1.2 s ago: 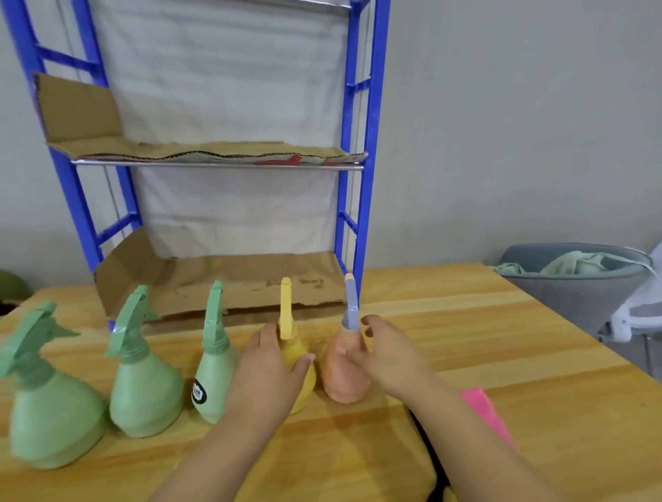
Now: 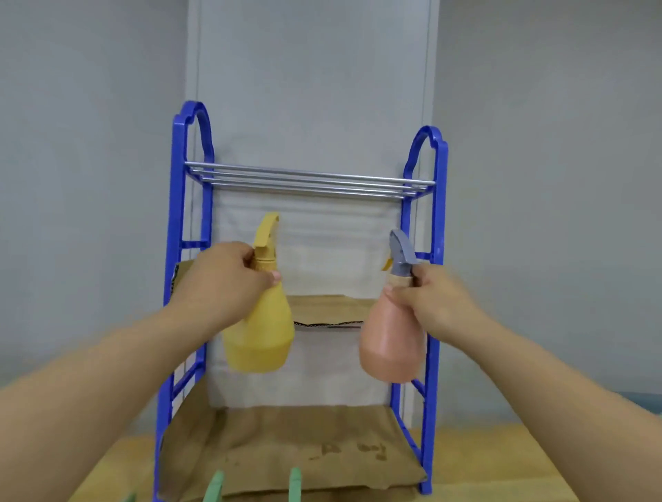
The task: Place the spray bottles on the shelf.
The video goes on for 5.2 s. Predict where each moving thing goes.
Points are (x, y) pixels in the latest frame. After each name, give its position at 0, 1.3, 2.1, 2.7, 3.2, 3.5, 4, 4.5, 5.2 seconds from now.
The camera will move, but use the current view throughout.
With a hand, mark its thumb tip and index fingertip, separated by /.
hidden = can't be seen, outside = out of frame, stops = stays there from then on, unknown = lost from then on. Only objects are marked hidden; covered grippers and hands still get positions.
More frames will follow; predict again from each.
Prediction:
yellow spray bottle: (261, 311) (252, 285) stops
pink spray bottle with grey nozzle: (393, 324) (361, 287) stops
green spray bottle with black label: (295, 486) (295, 486) (295, 486) outside outside (368, 473) (381, 414) (373, 417) (374, 413)
plain green spray bottle: (214, 489) (214, 489) (214, 489) outside outside (287, 479) (310, 421) stops
left hand: (280, 270)/(267, 276) (263, 267)/(247, 268) (258, 498)/outside outside outside (299, 440)/(291, 431) (321, 392)/(311, 390) (324, 394)/(312, 391) (296, 481)/(281, 472)
right hand: (383, 283)/(393, 290) (359, 265)/(368, 271) (368, 480)/(373, 458) outside outside (364, 439)/(370, 433) (378, 389)/(383, 391) (370, 394)/(374, 392) (372, 462)/(384, 445)

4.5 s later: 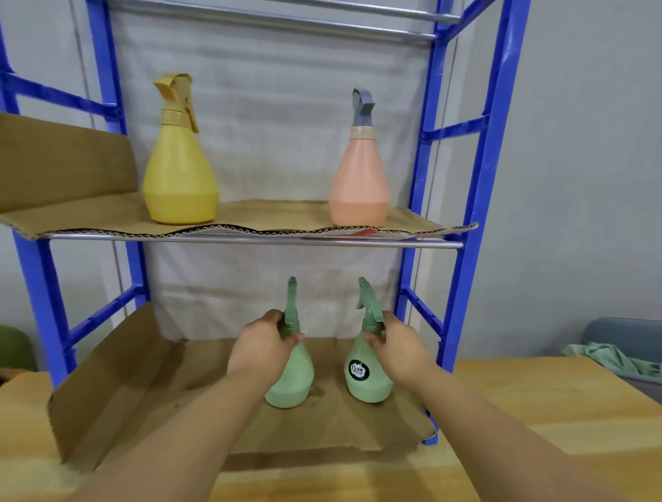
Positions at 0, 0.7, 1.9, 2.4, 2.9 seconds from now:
plain green spray bottle: outside outside outside outside (192, 364)
left hand: (302, 330)/(287, 326) (231, 483)/(211, 462) outside outside (23, 496)/(19, 480)
right hand: (365, 330)/(371, 327) (363, 442)/(383, 407) outside outside (170, 347)/(183, 343)

